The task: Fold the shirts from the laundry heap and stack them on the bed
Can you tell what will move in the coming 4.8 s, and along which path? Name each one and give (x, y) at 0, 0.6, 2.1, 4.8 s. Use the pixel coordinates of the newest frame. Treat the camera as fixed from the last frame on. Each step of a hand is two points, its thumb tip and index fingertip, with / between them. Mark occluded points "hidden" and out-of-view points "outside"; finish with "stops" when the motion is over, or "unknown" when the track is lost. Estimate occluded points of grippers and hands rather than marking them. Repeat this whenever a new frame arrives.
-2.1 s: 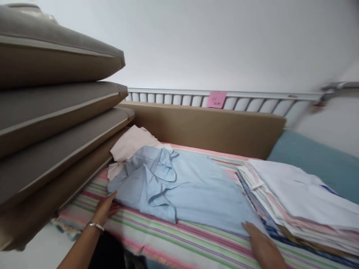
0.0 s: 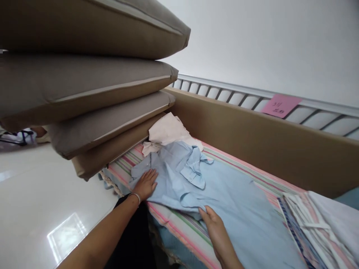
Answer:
light blue collared shirt: (213, 194) (216, 196) (216, 203) (213, 208)
left hand: (156, 183)/(158, 173) (156, 183)/(158, 173) (156, 190)/(155, 177) (133, 182)/(132, 184)
right hand: (198, 207)/(198, 213) (218, 193)/(215, 198) (245, 224)/(248, 214) unknown

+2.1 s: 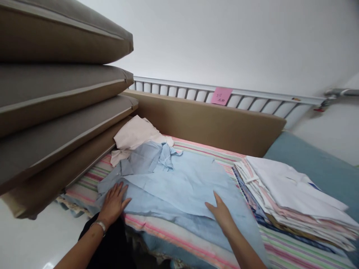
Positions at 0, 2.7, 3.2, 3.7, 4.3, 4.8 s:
left hand: (130, 198)/(128, 186) (102, 200)/(100, 203) (112, 195)/(112, 199) (118, 191)/(114, 195) (116, 197)/(113, 201) (157, 209)/(160, 194)

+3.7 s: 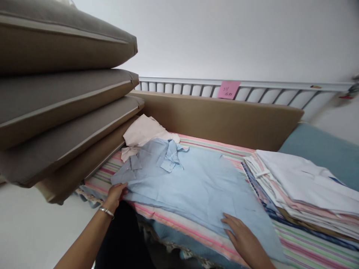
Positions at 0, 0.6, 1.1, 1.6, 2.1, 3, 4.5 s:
light blue collared shirt: (195, 190) (195, 190) (190, 183) (190, 183) (190, 183) (178, 174) (183, 190)
left hand: (128, 183)/(125, 186) (127, 188)/(125, 192) (165, 199)/(167, 186) unknown
right hand: (226, 229)/(220, 221) (236, 229)/(230, 225) (204, 208)/(204, 199) (207, 208)/(206, 197) (210, 199)/(209, 192) (181, 136)/(179, 138) (249, 172)/(243, 171)

